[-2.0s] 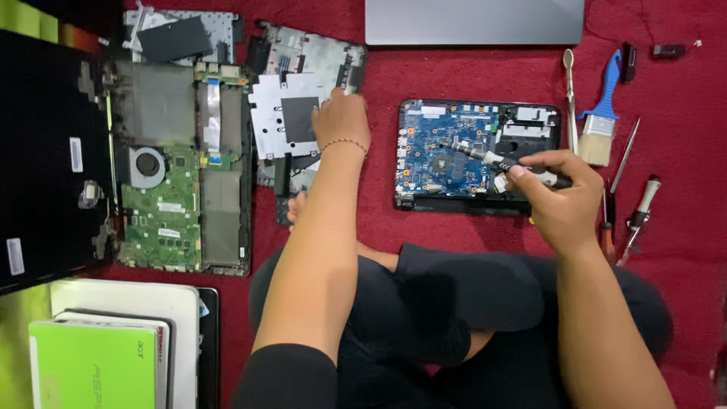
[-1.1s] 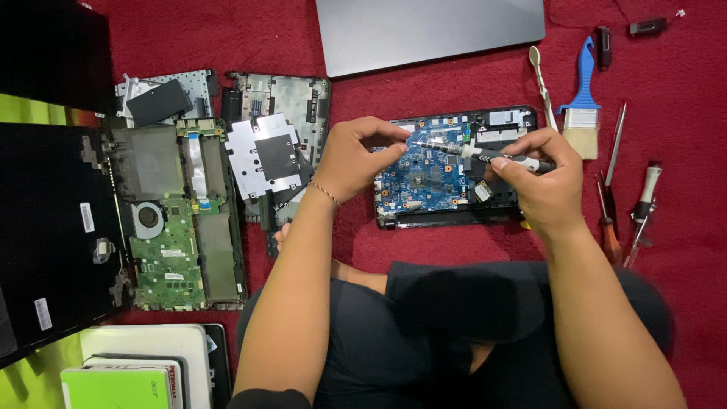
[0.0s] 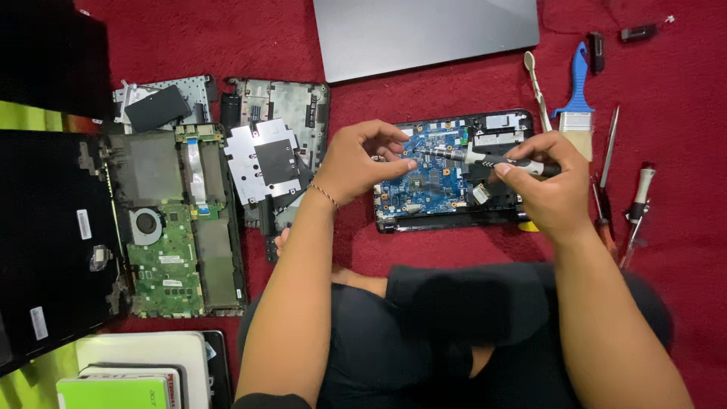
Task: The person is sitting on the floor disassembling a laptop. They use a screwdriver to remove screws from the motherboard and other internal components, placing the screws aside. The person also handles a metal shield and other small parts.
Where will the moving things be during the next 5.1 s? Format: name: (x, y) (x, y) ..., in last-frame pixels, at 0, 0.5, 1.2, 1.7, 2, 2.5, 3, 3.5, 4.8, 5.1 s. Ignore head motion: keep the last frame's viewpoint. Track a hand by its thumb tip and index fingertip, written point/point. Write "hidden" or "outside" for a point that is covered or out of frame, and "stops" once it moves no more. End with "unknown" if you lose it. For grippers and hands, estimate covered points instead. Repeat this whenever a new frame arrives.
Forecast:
black and silver precision screwdriver: (491, 160) (498, 126) (498, 125) (489, 128) (472, 117) (459, 111) (454, 116) (454, 122) (459, 114) (459, 116)
left hand: (413, 168)/(408, 138) (428, 198)/(430, 158) (425, 196)/(430, 157) (425, 195)/(429, 158) (426, 196)/(429, 158) (423, 199)/(426, 166) (354, 151)/(347, 125) (319, 161)/(330, 156) (361, 163)/(363, 145) (368, 165)/(366, 148)
right hand: (497, 163)/(518, 154) (494, 129)/(511, 124) (493, 128)/(506, 121) (484, 133)/(497, 123) (470, 120)/(492, 107) (446, 112)/(478, 94) (450, 106)/(482, 95) (443, 118)/(477, 100) (449, 115)/(473, 91) (450, 114)/(474, 100)

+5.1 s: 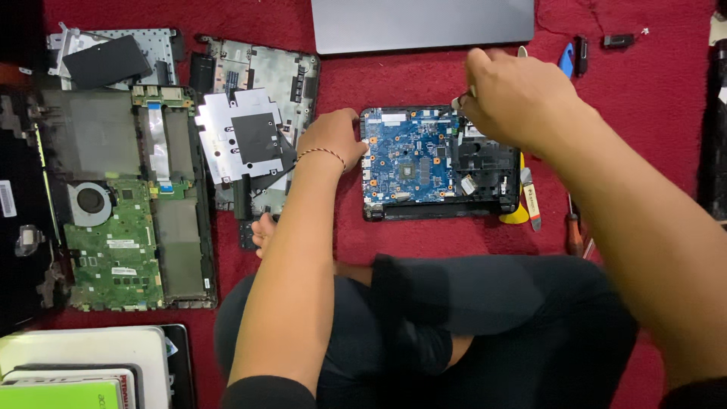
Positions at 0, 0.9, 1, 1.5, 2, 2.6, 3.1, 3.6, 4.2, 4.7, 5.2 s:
black and silver precision screwdriver: (466, 99) (527, 119) (548, 133) (506, 129) (512, 123) (489, 150) (478, 155) (496, 153) stops
left hand: (361, 145)/(358, 126) (311, 129)/(321, 129) (307, 136)/(324, 135) (314, 142)/(326, 143) (321, 145)/(324, 149) (417, 167)/(412, 168) (436, 221)/(434, 213) (431, 221)/(435, 214) stops
right hand: (459, 95)/(482, 84) (528, 131)/(543, 122) (563, 142)/(576, 136) (534, 157)/(539, 141) (537, 149)/(542, 134) (477, 181)/(491, 175) (472, 186)/(485, 180) (477, 185)/(490, 177) stops

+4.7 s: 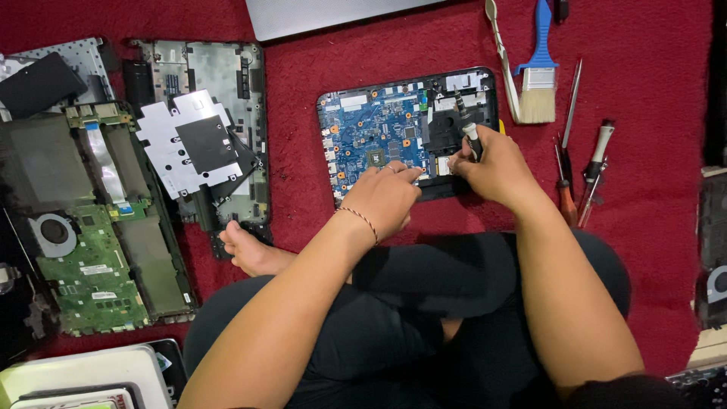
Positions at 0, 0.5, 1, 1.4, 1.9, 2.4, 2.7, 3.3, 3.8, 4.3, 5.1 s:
black and silver precision screwdriver: (470, 131) (470, 130) (467, 131) (486, 115) (502, 134) (491, 144) (492, 147) (520, 143) (545, 171) (515, 179) (502, 178)
left hand: (406, 210)/(412, 201) (407, 211)/(412, 200) (408, 210)/(413, 200) (418, 178)/(418, 176) (406, 131)/(405, 126) (405, 134)/(405, 127) (408, 140)/(407, 132) (421, 159)/(428, 145) (431, 202)/(443, 162) (428, 197)/(441, 163) (428, 197)/(438, 165)
right hand: (454, 165)/(465, 157) (457, 164)/(465, 156) (456, 163)/(469, 159) (472, 141)/(480, 141) (509, 136)/(524, 131) (506, 143)/(522, 141) (506, 144)/(521, 144) (540, 142)/(558, 138) (542, 177)/(559, 165) (508, 180)/(516, 172) (499, 179)/(508, 171)

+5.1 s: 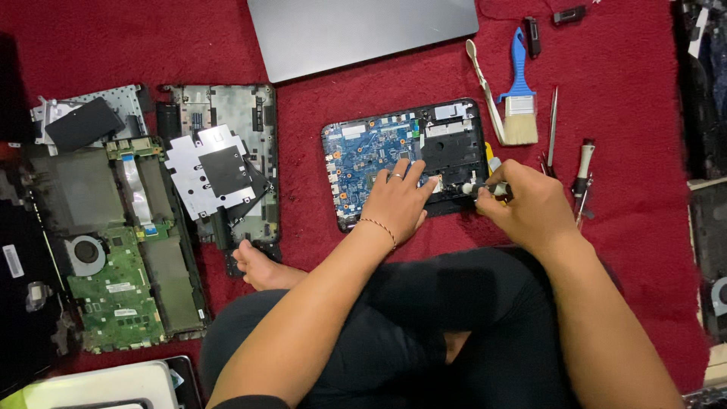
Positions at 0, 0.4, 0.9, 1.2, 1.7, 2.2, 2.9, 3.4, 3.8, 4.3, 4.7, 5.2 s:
black and silver precision screwdriver: (488, 191) (480, 189) (467, 193) (466, 192) (480, 192) (473, 214) (484, 190) (509, 184) (555, 180) (495, 192) (487, 196) (515, 174)
small open laptop with blue motherboard: (406, 164) (406, 164) (406, 164) (406, 164) (406, 164) (406, 164) (406, 164) (406, 164) (416, 214) stops
left hand: (423, 212)/(431, 183) (423, 213)/(432, 182) (417, 219)/(429, 186) (388, 199)/(381, 165) (425, 261)/(402, 237) (417, 239)/(411, 232) (425, 233)/(422, 222) (418, 218)/(419, 221) (423, 272)/(425, 285) (366, 269)/(339, 245) (370, 268)/(346, 237) (223, 222)/(205, 210)
right hand: (486, 192)/(493, 184) (479, 198)/(486, 183) (470, 197)/(490, 184) (474, 196)/(492, 178) (482, 194)/(500, 174) (475, 215)/(486, 192) (490, 201)/(499, 178) (518, 202)/(528, 191) (570, 190)/(572, 177) (483, 219)/(495, 222) (477, 224)/(491, 219) (496, 204)/(502, 198)

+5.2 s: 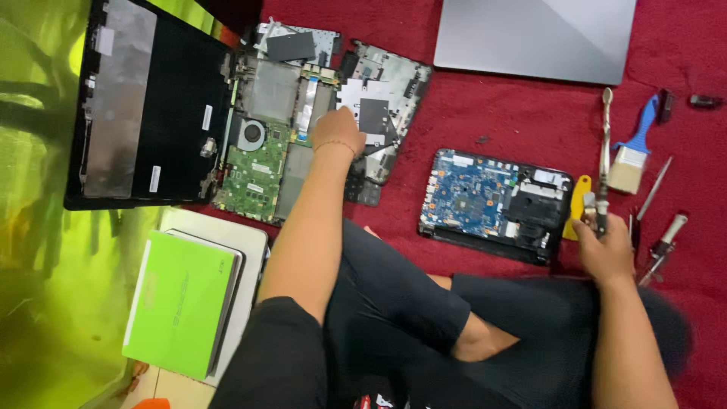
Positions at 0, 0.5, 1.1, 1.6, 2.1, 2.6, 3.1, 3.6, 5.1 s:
black and silver precision screwdriver: (602, 204) (593, 203) (591, 208) (562, 225) (582, 205) (543, 179) (531, 178) (519, 181) (541, 180)
silver metal shield with black pad: (366, 111) (370, 104) (392, 98) (496, 241) (501, 217) (478, 201) (472, 200) stops
left hand: (363, 141)/(351, 130) (356, 124)/(353, 130) (384, 113)/(378, 113) (490, 209)/(500, 202) (460, 196)/(461, 185) (436, 188)/(438, 180) (440, 190)/(438, 182) (442, 190)/(443, 178) (411, 142)/(414, 135)
right hand: (574, 223)/(581, 222) (570, 222)/(578, 227) (571, 224)/(579, 228) (521, 233)/(545, 236) (531, 215)/(561, 227) (508, 199)/(526, 203) (501, 198)/(516, 201) (495, 205)/(511, 199) (542, 198)/(556, 189)

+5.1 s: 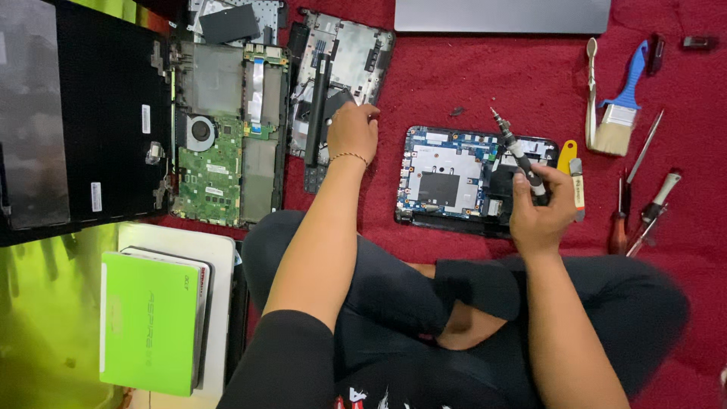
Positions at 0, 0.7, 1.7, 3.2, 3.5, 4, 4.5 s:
black and silver precision screwdriver: (518, 153) (512, 150) (510, 155) (527, 174) stops
left hand: (376, 123)/(378, 114) (395, 110)/(394, 108) (398, 108)/(397, 105) (470, 160)/(471, 143) (467, 164)/(470, 149) stops
right hand: (521, 174)/(535, 163) (517, 166)/(530, 161) (522, 170)/(537, 165) (538, 174)/(562, 178) stops

